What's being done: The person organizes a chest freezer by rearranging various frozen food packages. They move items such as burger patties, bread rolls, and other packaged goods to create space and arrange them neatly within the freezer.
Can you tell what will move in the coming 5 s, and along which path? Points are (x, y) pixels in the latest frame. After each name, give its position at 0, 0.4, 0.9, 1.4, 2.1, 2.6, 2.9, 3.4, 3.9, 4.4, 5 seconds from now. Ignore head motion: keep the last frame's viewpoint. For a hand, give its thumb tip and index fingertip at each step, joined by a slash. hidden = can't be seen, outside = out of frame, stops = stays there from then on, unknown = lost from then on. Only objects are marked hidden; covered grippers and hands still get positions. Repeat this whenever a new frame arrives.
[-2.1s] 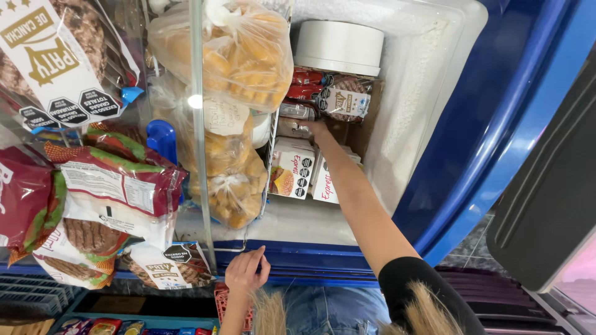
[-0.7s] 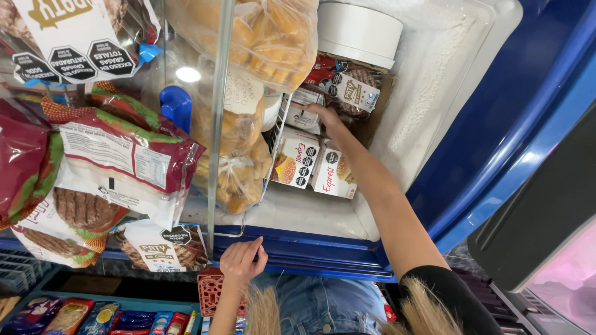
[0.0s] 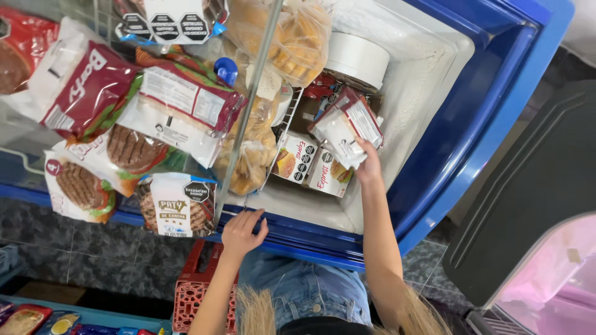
white and maroon Barfy burger pack: (350, 117) (311, 188) (273, 217) (259, 228) (267, 198) (287, 206) (276, 207) (288, 229) (300, 231) (282, 178) (320, 229)
white and maroon Barfy burger pack: (343, 135) (318, 208) (280, 238) (296, 242) (286, 244) (308, 249) (331, 243) (335, 239) (352, 299) (346, 250) (356, 282)
left hand: (264, 224)/(265, 217) (288, 222)/(287, 199) (270, 255)/(257, 215) (258, 240)/(260, 221) (260, 230)/(263, 211) (276, 237)/(272, 217) (274, 231)/(266, 213) (298, 263)/(286, 238) (272, 248)/(285, 236) (250, 204)/(261, 187) (298, 241)/(307, 237)
right hand: (358, 140)/(353, 137) (331, 216)/(326, 212) (278, 254)/(290, 231) (310, 248)/(310, 241) (268, 330)/(283, 296) (322, 256)/(324, 231) (346, 253)/(349, 231) (353, 239)/(339, 223) (372, 306)/(357, 280) (366, 260)/(358, 234) (354, 261)/(328, 245)

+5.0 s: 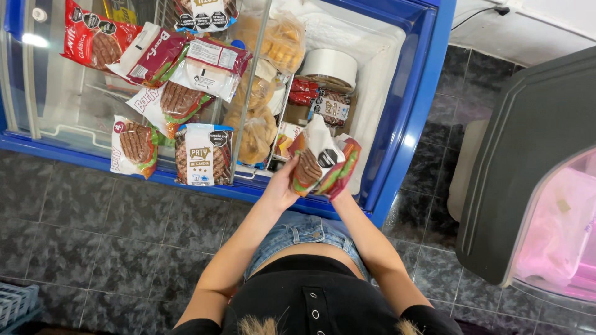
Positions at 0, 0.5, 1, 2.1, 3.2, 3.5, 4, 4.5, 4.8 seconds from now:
white and maroon Barfy burger pack: (315, 156) (317, 170) (282, 162) (272, 158) (291, 148) (293, 152) (308, 155) (288, 158) (288, 160)
white and maroon Barfy burger pack: (343, 167) (347, 170) (318, 178) (341, 188) (308, 171) (306, 171) (319, 203) (312, 202) (323, 176)
left hand: (298, 161)/(305, 158) (310, 175)/(304, 156) (279, 173)/(280, 173) (272, 168)/(264, 155) (298, 161)/(297, 165) (300, 164)/(306, 163) (299, 167)/(301, 162) (284, 171)/(278, 160) (287, 173)/(282, 163)
right hand: (338, 149)/(317, 140) (327, 158)/(316, 160) (324, 168)/(319, 156) (350, 193)/(347, 178) (308, 165)/(319, 148) (286, 196)/(298, 174) (316, 193)/(318, 181) (319, 214)/(313, 192) (329, 185)/(330, 170)

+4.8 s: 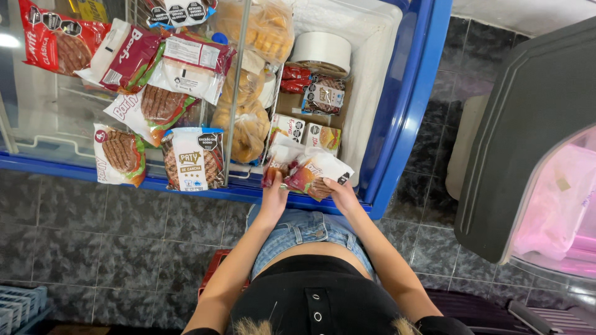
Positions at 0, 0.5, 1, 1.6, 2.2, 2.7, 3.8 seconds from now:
white and maroon Barfy burger pack: (281, 160) (317, 149) (328, 141) (308, 80) hidden hidden hidden
white and maroon Barfy burger pack: (319, 174) (329, 176) (331, 164) (314, 99) (297, 97) (297, 100) (291, 105)
left hand: (281, 174)/(276, 163) (312, 169)/(300, 150) (336, 169)/(309, 152) (319, 94)/(294, 88) (297, 109)/(290, 100) (301, 105)/(296, 98) (315, 85)/(312, 92)
right hand: (325, 183)/(326, 167) (332, 185)/(365, 155) (333, 164)/(346, 150) (318, 104)/(325, 100) (294, 93)/(297, 100) (286, 98)/(290, 106) (333, 89)/(330, 107)

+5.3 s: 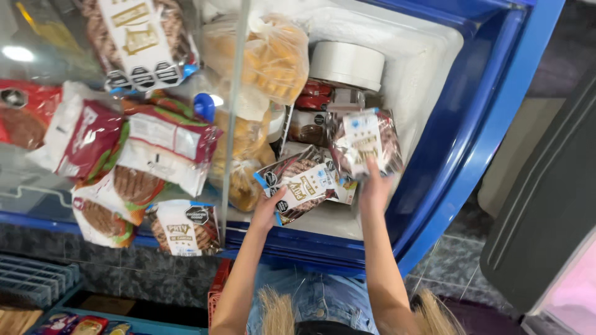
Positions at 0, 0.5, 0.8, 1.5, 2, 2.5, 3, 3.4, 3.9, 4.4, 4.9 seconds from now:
Paty burger pack with blue edges: (298, 185) (309, 204) (291, 207) (283, 203) (277, 193) (280, 173) hidden hidden hidden hidden hidden
Paty burger pack with blue edges: (364, 142) (311, 231) (296, 234) (292, 227) (288, 215) (290, 194) hidden hidden hidden hidden hidden
Paty burger pack with blue edges: (346, 100) (346, 100) (346, 100) (345, 107) (347, 104) (363, 148) (297, 186) (278, 176) (272, 190) (289, 186) (295, 186)
Paty burger pack with blue edges: hidden hidden hidden hidden hidden (337, 112) (337, 112) (337, 112) (345, 104) (355, 114) (380, 187)
left hand: (287, 189)/(282, 187) (281, 222)/(281, 218) (282, 247)/(276, 219) (280, 240)/(269, 227) (277, 229)/(265, 215) (287, 209)/(269, 196) (290, 219)/(275, 204) (269, 246)/(267, 231) (257, 197)/(265, 187) (274, 203)/(276, 192) (272, 210)/(269, 193)
right hand: (368, 162)/(382, 160) (320, 233)/(344, 199) (334, 210)/(331, 190) (345, 108)/(341, 125) (346, 105)/(344, 122) (348, 168)/(370, 159) (289, 249)/(289, 211) (353, 121)/(347, 124) (347, 107)/(337, 121) (358, 128)/(372, 130) (415, 190)/(423, 176)

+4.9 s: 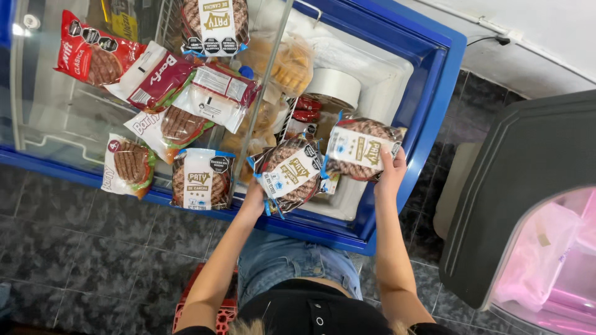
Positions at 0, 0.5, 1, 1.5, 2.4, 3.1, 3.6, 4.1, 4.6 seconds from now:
Paty burger pack with blue edges: (291, 174) (285, 169) (288, 189) (292, 191) (292, 184) hidden hidden hidden hidden
Paty burger pack with blue edges: (365, 148) (304, 188) (322, 196) (320, 203) (317, 205) (339, 171) (334, 128) (331, 122) (335, 120)
left hand: (276, 181)/(272, 171) (284, 190)/(281, 177) (293, 193)/(281, 176) (294, 196)/(278, 180) (296, 187)/(277, 180) (342, 161)/(320, 153) (338, 110)/(322, 125) (337, 108)/(318, 115) (341, 106)/(321, 113)
right hand: (388, 156)/(393, 149) (323, 180)/(329, 169) (335, 194)/(342, 187) (331, 208)/(337, 195) (331, 208)/(339, 196) (348, 179)/(363, 174) (334, 118)/(359, 123) (331, 116)/(351, 119) (334, 110)/(353, 119)

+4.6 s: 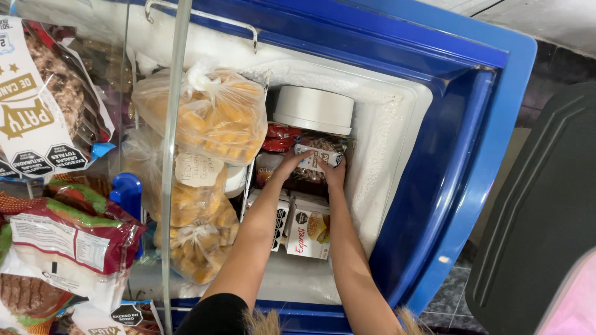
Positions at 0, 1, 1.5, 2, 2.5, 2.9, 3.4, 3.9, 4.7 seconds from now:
Paty burger pack with blue edges: (319, 157) (316, 161) (315, 155) (316, 154) (310, 166) stops
Paty burger pack with one black seal: (112, 322) (112, 322) (112, 322) (112, 322) (112, 322) (113, 315) (116, 311) (141, 303) (282, 277)
left hand: (323, 151)/(299, 149) (309, 171)/(295, 160) (314, 153)/(301, 153) (313, 164)/(298, 159) (276, 287)/(278, 274) outside outside outside outside
right hand: (313, 153)/(344, 153) (328, 168)/(325, 177) (325, 161)/(322, 176) (330, 162)/(325, 178) (316, 218)/(316, 216) (303, 254)/(294, 237) (168, 322)/(170, 294) outside/(185, 299) (295, 318)/(297, 305)

